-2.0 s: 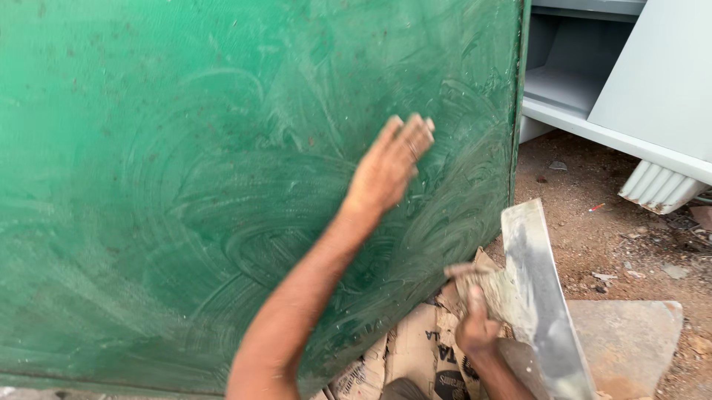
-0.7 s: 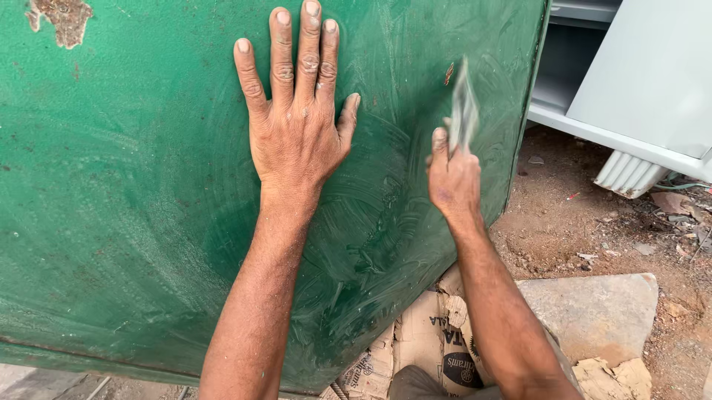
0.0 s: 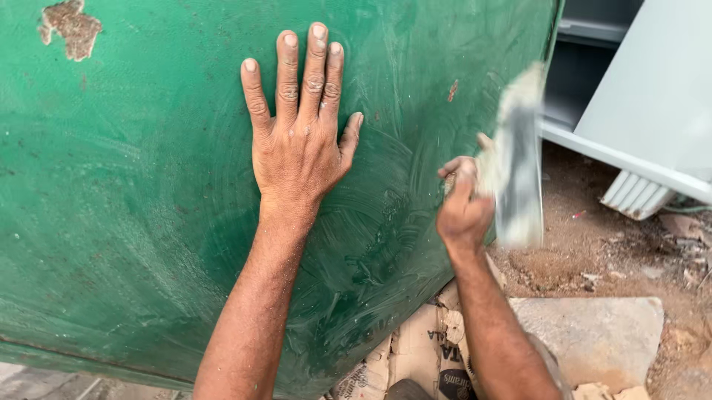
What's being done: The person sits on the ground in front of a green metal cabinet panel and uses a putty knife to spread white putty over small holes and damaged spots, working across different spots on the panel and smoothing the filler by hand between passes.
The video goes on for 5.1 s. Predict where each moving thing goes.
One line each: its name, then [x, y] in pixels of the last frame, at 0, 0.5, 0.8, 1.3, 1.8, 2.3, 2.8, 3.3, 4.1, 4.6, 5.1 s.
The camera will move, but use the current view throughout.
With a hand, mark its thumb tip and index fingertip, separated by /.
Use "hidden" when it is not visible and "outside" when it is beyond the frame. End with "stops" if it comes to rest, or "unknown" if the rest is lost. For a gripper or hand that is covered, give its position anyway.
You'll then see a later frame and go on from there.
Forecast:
wide metal putty knife: [506, 167] [523, 154] [527, 174] [600, 143] [573, 70] [633, 147] [622, 120] [619, 83] [610, 79] [571, 75] [554, 71]
left hand: [350, 115]/[326, 52] [357, 122]/[332, 60] [369, 139]/[353, 82] [413, 168]/[427, 115] [433, 158]/[447, 108] [436, 159]/[450, 110] [441, 157]/[453, 110] [442, 154]/[455, 112] [440, 155]/[454, 113] [437, 155]/[451, 115] [428, 163]/[443, 122]
right hand: [465, 155]/[477, 125] [474, 151]/[481, 130] [472, 157]/[477, 132] [533, 149]/[538, 139] [524, 103]/[543, 88] [554, 96]/[533, 97] [553, 113]/[566, 100] [547, 99]/[546, 91] [548, 96]/[552, 88] [529, 100]/[530, 94] [518, 116]/[521, 121]

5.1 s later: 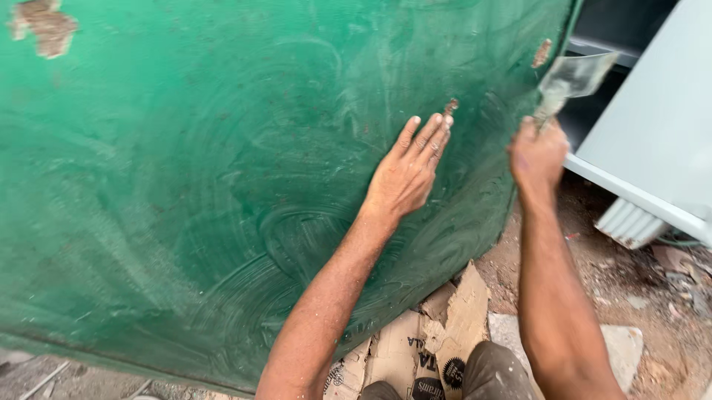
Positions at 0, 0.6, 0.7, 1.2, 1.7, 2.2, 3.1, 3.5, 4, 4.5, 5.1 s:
wide metal putty knife: [567, 83] [486, 249] [495, 331] [351, 213] [424, 214] [431, 155] [455, 88] [432, 112] [434, 113] [441, 171] [406, 196]
left hand: [422, 168]/[442, 127] [250, 196]/[210, 166] [245, 203]/[198, 174] [223, 224]/[192, 186] [223, 227]/[188, 196] [213, 233]/[179, 197] [209, 234]/[174, 201] [210, 234]/[173, 199] [213, 235]/[173, 199] [214, 231]/[172, 201] [224, 304]/[163, 293]
right hand: [523, 128]/[527, 132] [431, 244]/[430, 216] [425, 284]/[425, 256] [349, 248]/[354, 229] [392, 234]/[381, 234] [429, 182]/[428, 175] [425, 160]/[426, 149] [418, 132]/[419, 131] [415, 156]/[409, 147] [417, 182]/[418, 166] [400, 215]/[400, 204]

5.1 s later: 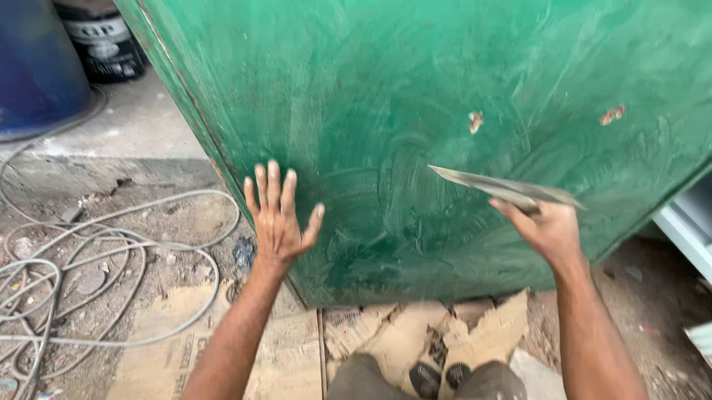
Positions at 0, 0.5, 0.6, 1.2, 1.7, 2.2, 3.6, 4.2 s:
wide metal putty knife: [512, 192] [566, 169] [639, 183] [626, 190] [639, 157] [553, 163] [483, 175] [471, 173]
left hand: [320, 204]/[288, 170] [322, 199]/[280, 171] [322, 201]/[281, 173] [325, 209]/[282, 179] [329, 210]/[283, 180] [321, 218]/[281, 184] [304, 183]/[257, 156] [300, 190]/[258, 157]
right hand: [498, 206]/[501, 197] [532, 183]/[530, 182] [564, 182]/[550, 188] [564, 174]/[561, 171] [589, 174]/[567, 175] [522, 178]/[518, 184] [431, 172]/[423, 177] [414, 167]/[410, 167]

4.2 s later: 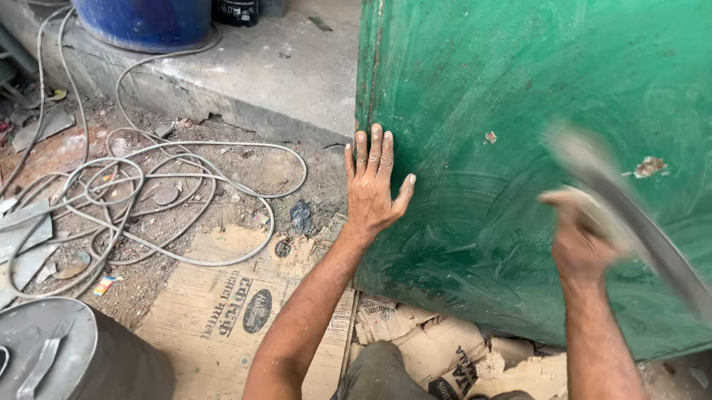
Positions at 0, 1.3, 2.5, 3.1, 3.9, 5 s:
wide metal putty knife: [623, 220] [567, 173] [495, 162] [529, 174] [527, 119] [456, 153]
right hand: [552, 193]/[545, 192] [531, 202]/[531, 201] [470, 169]/[473, 157] [499, 165]/[490, 162] [483, 145]/[478, 158] [428, 196]/[433, 190]

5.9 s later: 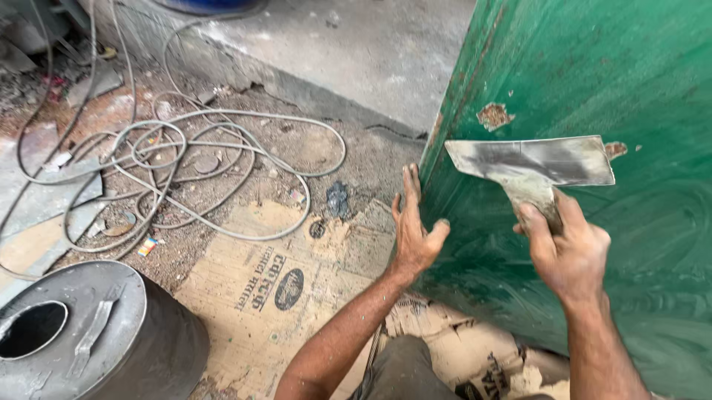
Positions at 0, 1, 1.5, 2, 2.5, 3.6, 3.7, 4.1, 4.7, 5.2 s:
wide metal putty knife: [531, 170] [526, 177] [547, 374] [563, 388] outside [480, 283] [511, 324] [481, 268] [476, 264] [507, 310]
left hand: [445, 225]/[402, 167] [434, 225]/[400, 172] [454, 241]/[419, 211] [486, 240]/[451, 217] [512, 254]/[492, 218] [392, 253]/[381, 221] [392, 255]/[383, 223] [391, 257]/[378, 221] [380, 242]/[396, 225] [386, 246]/[399, 226]
right hand: [543, 203]/[553, 195] [515, 231]/[526, 225] [539, 374]/[526, 359] outside/[535, 397] outside [472, 279]/[474, 276] [486, 289]/[479, 285] [473, 278]/[478, 273] [482, 281]/[486, 279] [485, 280]/[484, 277]

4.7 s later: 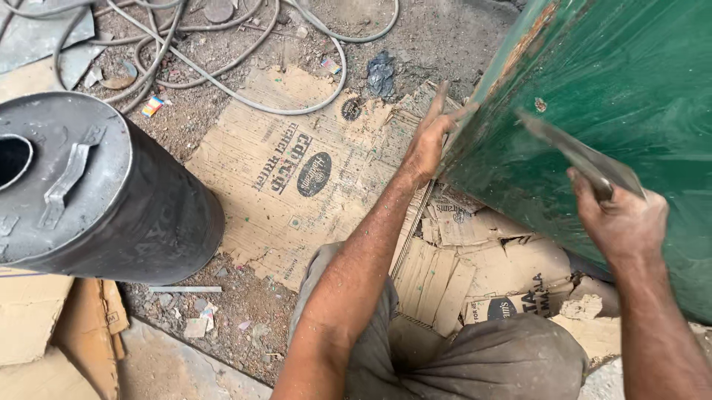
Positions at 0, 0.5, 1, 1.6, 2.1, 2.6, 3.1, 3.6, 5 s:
wide metal putty knife: [584, 161] [631, 224] [643, 229] [646, 214] [616, 216] [595, 177] [627, 255] [648, 201] [698, 357]
left hand: [448, 117]/[472, 97] [456, 122]/[477, 98] [453, 122]/[474, 99] [447, 115]/[470, 93] [449, 114]/[471, 94] [443, 117]/[463, 92] [447, 117]/[470, 94] [436, 115]/[423, 74] [475, 140]/[467, 98]
right hand: [587, 185]/[593, 182] [606, 179]/[605, 175] [617, 187]/[629, 178] [613, 174]/[607, 175] [587, 182]/[587, 182] [575, 186]/[583, 180] [630, 220]/[627, 202] [597, 183]/[595, 174] [652, 290]/[679, 274]

